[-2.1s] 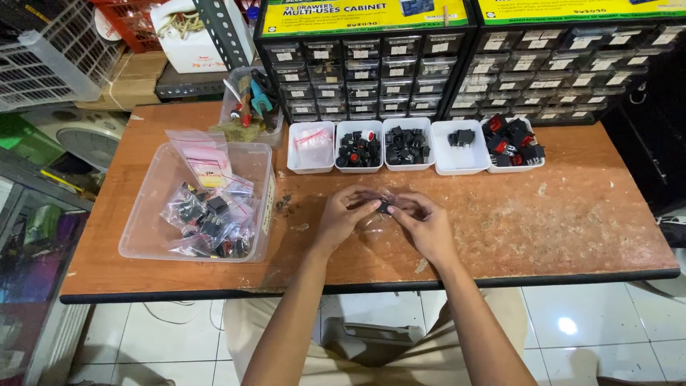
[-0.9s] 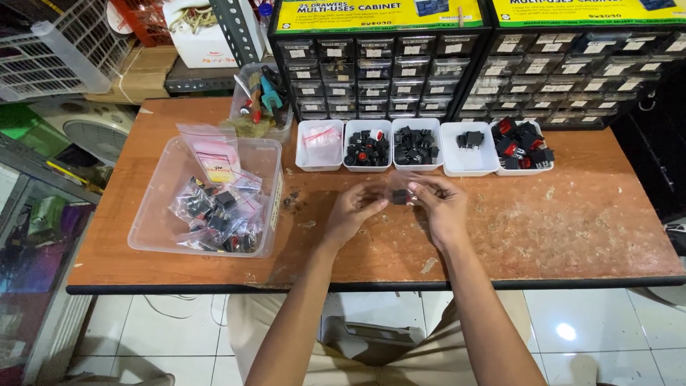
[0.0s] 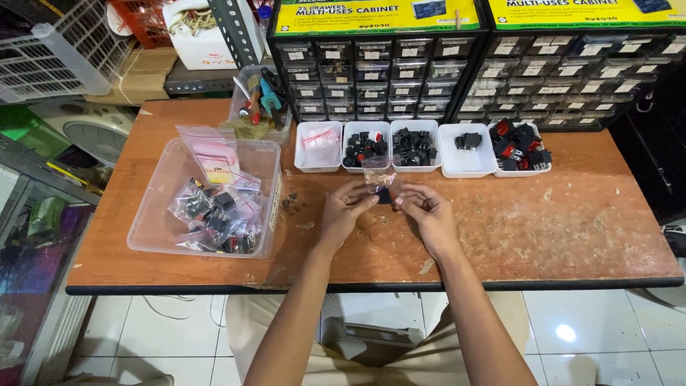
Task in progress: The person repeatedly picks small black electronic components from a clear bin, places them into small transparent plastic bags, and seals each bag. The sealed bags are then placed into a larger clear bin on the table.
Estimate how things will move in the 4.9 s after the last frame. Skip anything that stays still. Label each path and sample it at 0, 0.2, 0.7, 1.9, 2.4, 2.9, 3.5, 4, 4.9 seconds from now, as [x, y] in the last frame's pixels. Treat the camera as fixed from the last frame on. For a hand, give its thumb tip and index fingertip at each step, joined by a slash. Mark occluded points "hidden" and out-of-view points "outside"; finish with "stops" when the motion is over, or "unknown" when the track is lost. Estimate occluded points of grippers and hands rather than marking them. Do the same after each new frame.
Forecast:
small zip bag containing a black switch: [382, 187] [389, 192] [389, 199] [384, 196] [381, 200] [385, 199] [385, 210] [378, 216] [376, 204]
left hand: [381, 198]/[374, 181] [387, 205]/[380, 190] [383, 200]/[382, 191] [378, 198]/[381, 183] [379, 203]/[382, 179] [380, 205]/[377, 179] [381, 210]/[383, 187] [373, 222]/[375, 192] [371, 210]/[368, 185]
right hand: [398, 201]/[402, 185] [391, 201]/[394, 188] [393, 199]/[392, 193] [396, 199]/[406, 177] [390, 200]/[392, 183] [385, 205]/[387, 194] [381, 211]/[382, 203] [385, 213]/[386, 207] [371, 209]/[375, 202]

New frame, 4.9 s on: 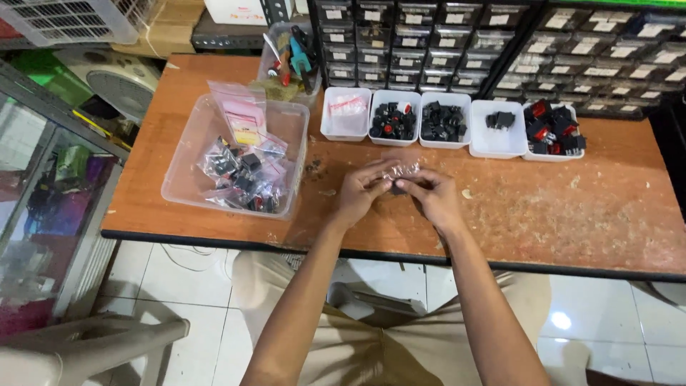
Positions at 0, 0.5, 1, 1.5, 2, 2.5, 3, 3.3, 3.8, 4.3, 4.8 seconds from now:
small zip bag containing a black switch: [400, 177] [407, 177] [409, 182] [402, 191] [404, 192] [402, 192] [404, 192] [406, 195] [403, 191] [404, 187] [401, 182]
left hand: [395, 183]/[394, 157] [401, 186]/[405, 158] [399, 189]/[406, 153] [399, 179]/[399, 168] [399, 180]/[395, 172] [396, 171]/[396, 171] [394, 169]/[396, 167] [401, 175]/[402, 171] [392, 168]/[392, 167] [398, 166]/[395, 162] [393, 162]/[396, 156]
right hand: [395, 182]/[400, 175] [404, 179]/[408, 179] [399, 182]/[405, 177] [401, 182]/[404, 170] [413, 171]/[409, 164] [404, 180]/[406, 169] [414, 174]/[405, 171] [405, 178]/[405, 176] [415, 169]/[412, 167] [422, 167]/[420, 166] [405, 179]/[408, 175]

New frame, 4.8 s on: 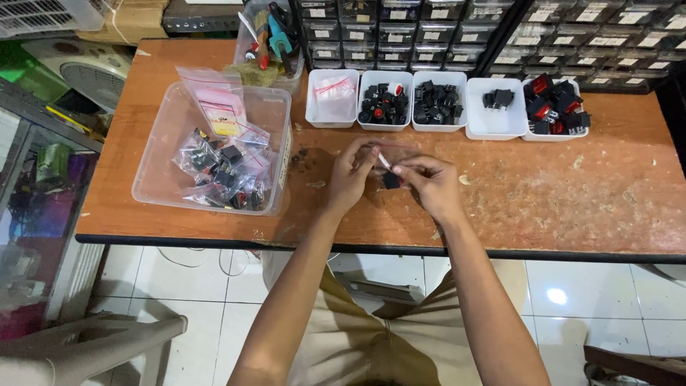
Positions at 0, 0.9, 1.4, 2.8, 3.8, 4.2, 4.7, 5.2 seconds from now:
small zip bag containing a black switch: [391, 169] [399, 174] [393, 181] [300, 154] [194, 147] stops
left hand: [381, 148]/[385, 141] [397, 170]/[395, 157] [400, 173]/[393, 166] [278, 122]/[293, 135] [351, 121]/[309, 63] [357, 119]/[352, 123] [387, 150]/[386, 153] [394, 176]/[388, 159]
right hand: [395, 166]/[398, 161] [395, 168]/[399, 159] [403, 163]/[403, 155] [429, 147]/[416, 148] [428, 148]/[419, 153] [424, 148]/[415, 156] [417, 157]/[418, 142] [406, 173]/[424, 135]

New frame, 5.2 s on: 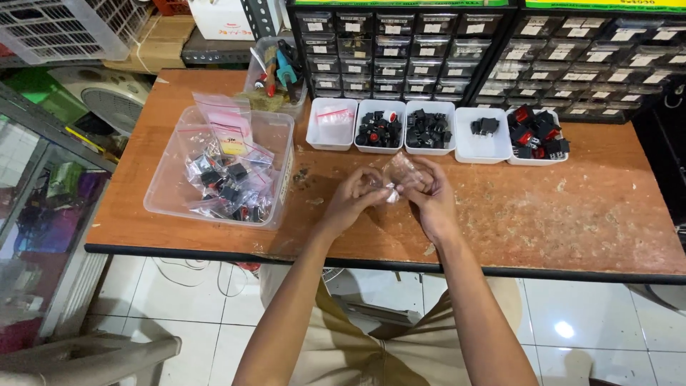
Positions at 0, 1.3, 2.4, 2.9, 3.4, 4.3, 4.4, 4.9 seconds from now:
small clear zip bag: [399, 177] [384, 202] [385, 169] [391, 173] [394, 180] [402, 186] [398, 189] [399, 195]
left hand: [388, 193]/[383, 177] [375, 184]/[376, 177] [381, 198]/[368, 148] [385, 202]/[371, 149] [388, 203]/[388, 166] [387, 214]/[391, 169] [388, 213]/[393, 169] [390, 217]/[399, 172]
right hand: [399, 190]/[416, 156] [403, 183]/[408, 170] [390, 194]/[414, 155] [401, 182]/[408, 162] [397, 186]/[397, 179] [387, 194]/[395, 186] [398, 178]/[399, 177] [397, 173]/[398, 172]

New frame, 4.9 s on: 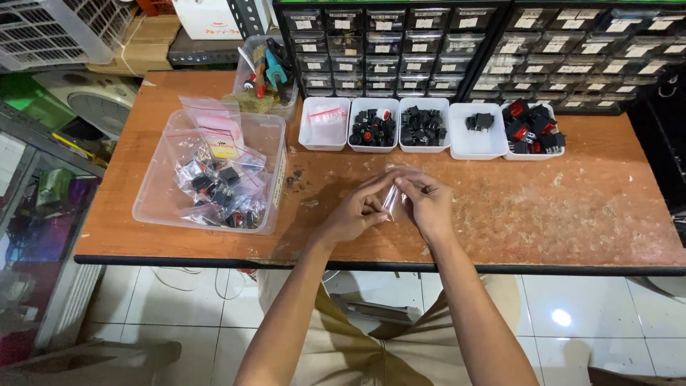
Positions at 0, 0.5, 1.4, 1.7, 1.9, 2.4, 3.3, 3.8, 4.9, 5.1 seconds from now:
small clear zip bag: [394, 196] [408, 185] [379, 193] [368, 182] [365, 184] [379, 198] [381, 192] [376, 195] stops
left hand: [387, 219]/[394, 173] [382, 213]/[379, 166] [378, 186]/[379, 178] [357, 170]/[355, 164] [363, 175]/[364, 169] [382, 192]/[380, 191] [381, 190]/[379, 185] [379, 193]/[377, 194] [378, 194]/[364, 178] [370, 191]/[374, 184]
right hand: [392, 174]/[393, 173] [420, 164]/[410, 167] [382, 186]/[377, 190] [384, 190]/[385, 185] [372, 208]/[374, 203] [384, 191]/[383, 189] [380, 194]/[380, 192] [377, 201]/[378, 197] stops

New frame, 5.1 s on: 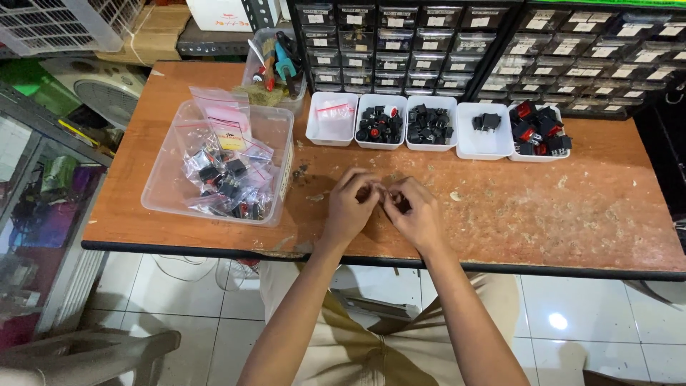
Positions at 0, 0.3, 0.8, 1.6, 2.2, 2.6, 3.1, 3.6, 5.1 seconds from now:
small clear zip bag: [379, 191] [377, 188] [384, 184] [397, 187] [394, 180] [385, 175] [386, 172] [387, 172] [392, 188]
black rocker switch: [492, 121] [492, 121] [492, 121] [492, 121] [492, 121] [492, 121] [469, 140] [447, 157] [390, 191]
left hand: [375, 186]/[380, 179] [374, 181]/[377, 174] [370, 176]/[380, 163] [400, 202]/[385, 161] [406, 201]/[389, 162] [394, 180]/[382, 155] [396, 181]/[381, 151] [395, 185]/[382, 153] [400, 201]/[399, 165]
right hand: [386, 195]/[386, 193] [388, 198]/[383, 195] [385, 193]/[382, 195] [407, 188]/[400, 197] [405, 186]/[395, 203] [406, 182]/[411, 157] [477, 134]/[486, 113] [448, 163]/[460, 150] [393, 196]/[400, 174]

